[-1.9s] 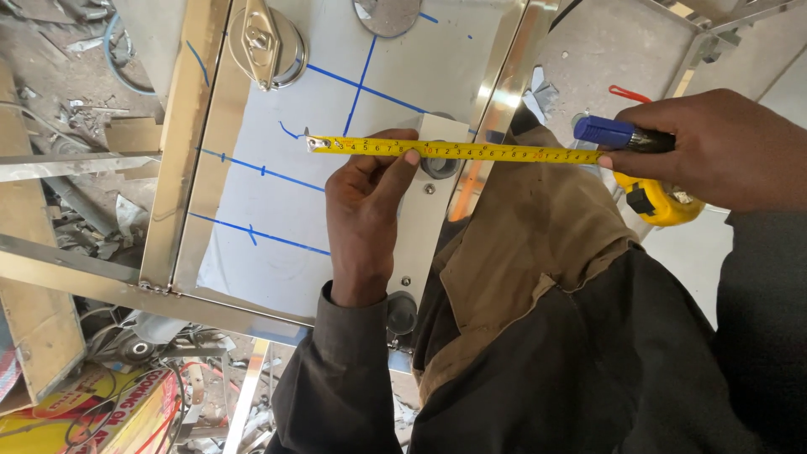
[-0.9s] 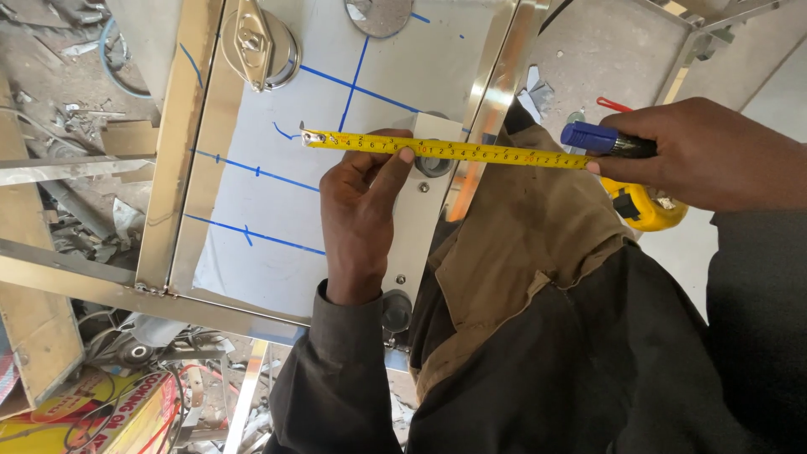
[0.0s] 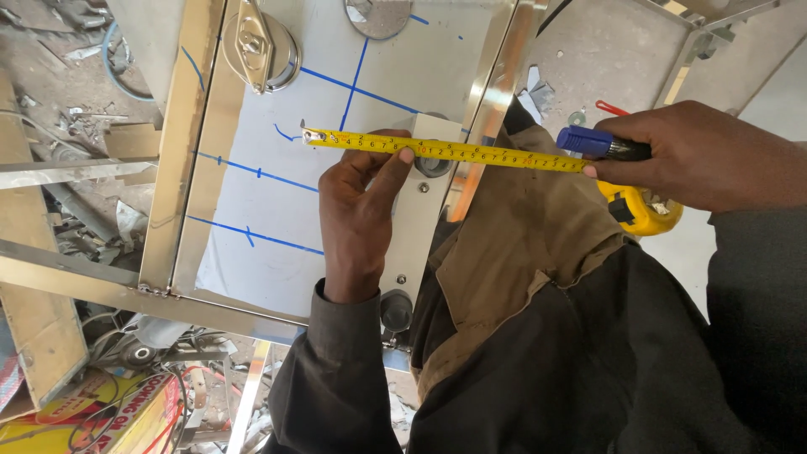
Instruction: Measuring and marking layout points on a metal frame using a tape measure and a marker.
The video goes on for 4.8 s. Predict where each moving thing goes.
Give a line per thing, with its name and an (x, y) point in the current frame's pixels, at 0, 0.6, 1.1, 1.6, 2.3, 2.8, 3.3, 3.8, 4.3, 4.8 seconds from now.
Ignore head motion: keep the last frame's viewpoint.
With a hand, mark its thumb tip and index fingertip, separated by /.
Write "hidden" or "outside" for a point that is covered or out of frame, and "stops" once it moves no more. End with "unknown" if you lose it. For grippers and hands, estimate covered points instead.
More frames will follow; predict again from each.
yellow tape measure: (643, 211) (642, 211) (639, 211) (637, 211) (637, 210) (637, 210) (639, 208) (625, 196) stops
black and blue marker: (613, 148) (612, 146) (613, 146) (612, 146) (613, 146) (614, 147) (617, 146) (619, 154) (625, 160) (626, 163)
blue marker cap: (584, 141) (583, 141) (585, 140) (584, 141) (585, 141) (585, 141) (588, 141) (591, 150) (597, 156) (598, 160)
left hand: (408, 153)/(413, 140) (409, 152)/(412, 137) (407, 151)/(404, 159) (405, 151)/(415, 151) (406, 152)/(404, 138) (407, 153)/(406, 143) (408, 149)/(409, 133) (406, 138)/(408, 125) (408, 135)/(412, 129) (409, 132)/(415, 124)
right hand: (590, 175)/(618, 167) (589, 175)/(617, 172) (589, 176)/(601, 168) (587, 176)/(606, 170) (588, 173)/(599, 170) (590, 176)/(599, 164) (592, 175)/(599, 159) (591, 175)/(602, 174) (594, 177)/(599, 181) (596, 178)/(604, 184)

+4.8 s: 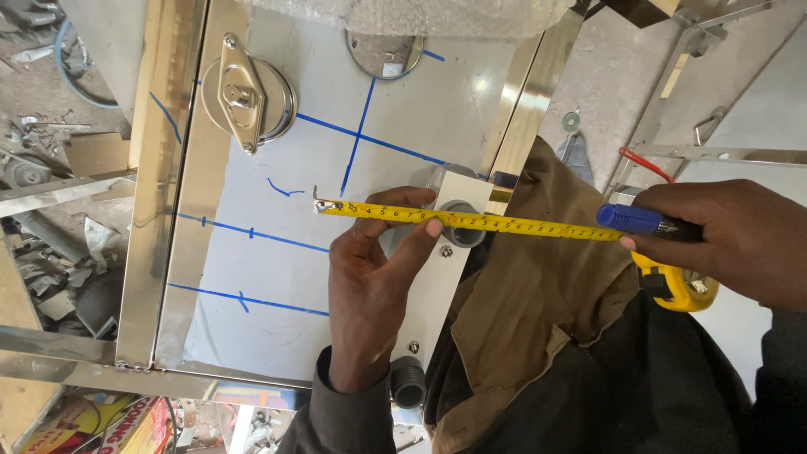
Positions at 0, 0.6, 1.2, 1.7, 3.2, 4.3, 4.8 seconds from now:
yellow tape measure: (678, 285) (676, 283) (679, 286) (688, 291) (687, 288) outside (733, 301)
black and blue marker: (662, 226) (660, 228) (656, 229) (657, 232) (652, 231) (757, 338) (667, 280)
blue marker cap: (629, 219) (628, 222) (623, 221) (624, 225) (619, 225) (703, 329) (607, 286)
left hand: (436, 222)/(440, 207) (435, 222)/(439, 211) (440, 223)/(441, 210) (443, 224)/(447, 213) (441, 219)/(446, 205) outside/(436, 436) outside
right hand: (629, 242)/(635, 244) (623, 244)/(636, 253) (623, 244)/(637, 254) (626, 245)/(630, 255) (621, 244)/(638, 255) (715, 382)/(687, 348) (658, 347)/(622, 246)

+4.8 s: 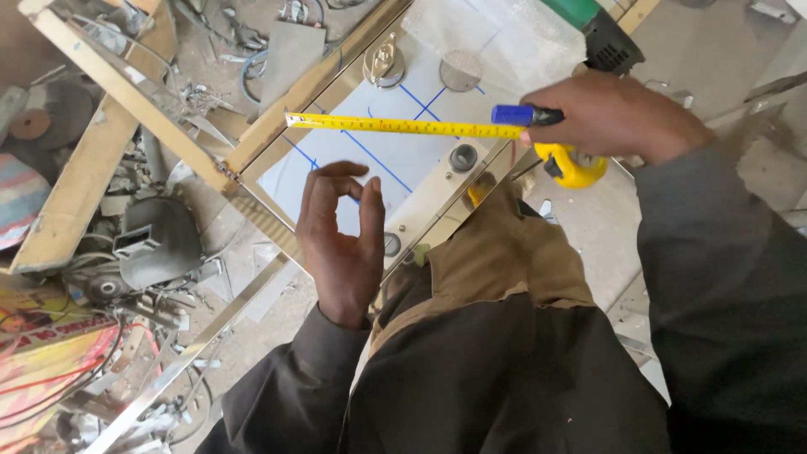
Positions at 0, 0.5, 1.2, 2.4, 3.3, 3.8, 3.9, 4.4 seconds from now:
yellow tape measure: (572, 165) (469, 85) (458, 25) (451, 17) (428, 22) stops
black and blue marker: (536, 116) (427, 69) (458, 8) (437, 50) (411, 113) (386, 64) stops
blue marker cap: (512, 115) (413, 78) (440, 7) (417, 26) (299, 95) (332, 98) (326, 100) (344, 100)
left hand: (370, 183)/(365, 202) (332, 140)/(346, 143) (308, 127)/(317, 130) (306, 138)/(309, 124) (278, 88)/(290, 89) (314, 97)/(331, 89) (317, 95)/(335, 90) (343, 110)/(338, 82)
right hand: (525, 140)/(525, 113) (431, 79)/(427, 69) (445, 28)/(456, 1) (427, 73)/(411, 72) (396, 116)/(390, 127) (382, 53)/(376, 57) (386, 59)/(380, 61) (397, 50)/(390, 63)

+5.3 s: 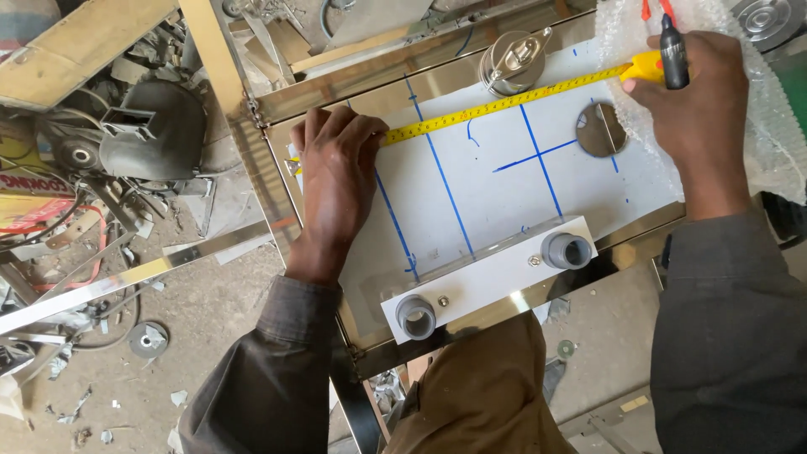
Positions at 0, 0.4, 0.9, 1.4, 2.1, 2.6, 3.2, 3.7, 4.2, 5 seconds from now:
yellow tape measure: (646, 68) (647, 76) (653, 70) (641, 67) (627, 55) (622, 62) (628, 66) stops
black and blue marker: (673, 58) (678, 63) (685, 56) (672, 64) (663, 58) (653, 68) (631, 83) stops
left hand: (377, 128)/(387, 136) (367, 137)/(382, 146) (369, 135)/(379, 142) (377, 130)/(391, 129) (375, 123)/(391, 129) (371, 133)/(387, 139) (362, 139)/(383, 145) (357, 141)/(383, 142) (357, 138)/(386, 138) (372, 145)/(386, 145)
right hand: (626, 84)/(648, 45) (625, 93)/(648, 51) (628, 94)/(647, 43) (625, 88)/(644, 40) (618, 73)/(638, 30) (625, 79)/(639, 37) (628, 87)/(641, 42) stops

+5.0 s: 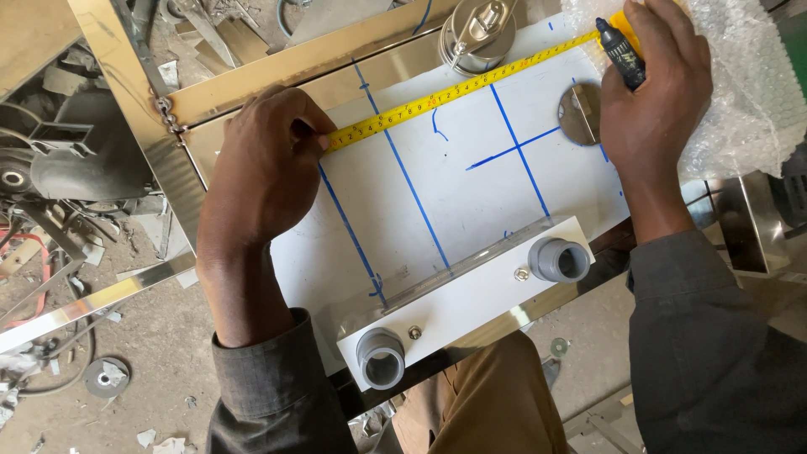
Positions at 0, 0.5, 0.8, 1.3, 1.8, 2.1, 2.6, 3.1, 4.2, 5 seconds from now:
black and blue marker: (620, 53) (619, 55) (620, 54) (621, 54) (621, 55) (621, 54) (622, 55) (717, 97) (521, 63) (520, 80)
blue marker cap: hidden hidden hidden hidden hidden hidden hidden (680, 121) outside (609, 61)
left hand: (313, 143)/(331, 143) (315, 144)/(329, 144) (311, 144)/(329, 144) (312, 144)/(329, 144) (302, 138)/(329, 137) (297, 140)/(329, 136) (297, 145)/(335, 136) (300, 136)/(334, 133) stops
right hand: (616, 59)/(634, 4) (614, 63)/(632, 8) (618, 65)/(630, 9) (617, 65)/(630, 10) (613, 65)/(633, 9) (613, 63)/(633, 6) (618, 61)/(633, 5) (766, 32)/(695, 53) (483, 99)/(474, 86) (494, 99)/(472, 78)

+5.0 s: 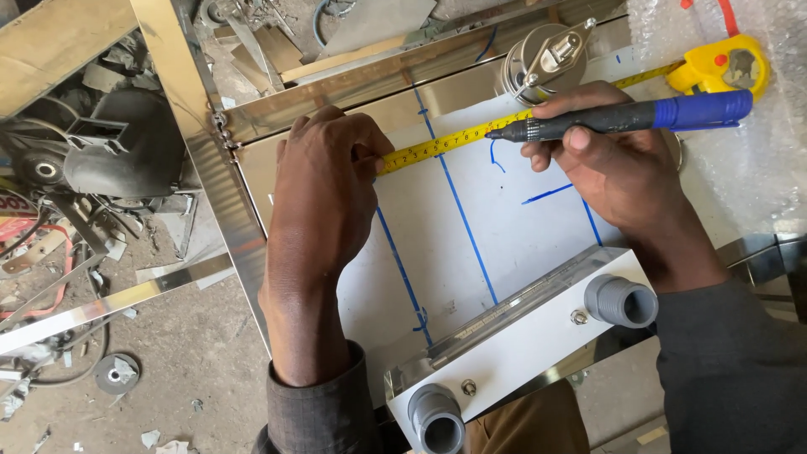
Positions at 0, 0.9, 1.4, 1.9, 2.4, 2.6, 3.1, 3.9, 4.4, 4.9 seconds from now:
black and blue marker: (603, 120) (600, 106) (602, 107) (599, 109) (601, 108) (601, 108) (602, 109) (630, 111) (621, 128) (614, 133)
blue marker cap: (714, 110) (708, 103) (708, 105) (706, 107) (709, 108) (709, 108) (709, 110) (750, 57) (737, 102) (720, 106)
right hand: (573, 139)/(546, 113) (572, 123)/(543, 93) (573, 123)/(546, 91) (572, 124)/(543, 95) (574, 124)/(544, 94) (575, 125)/(543, 93) (577, 120)/(545, 95) (565, 127)/(565, 121) (557, 132)/(554, 126) (546, 140)/(546, 137)

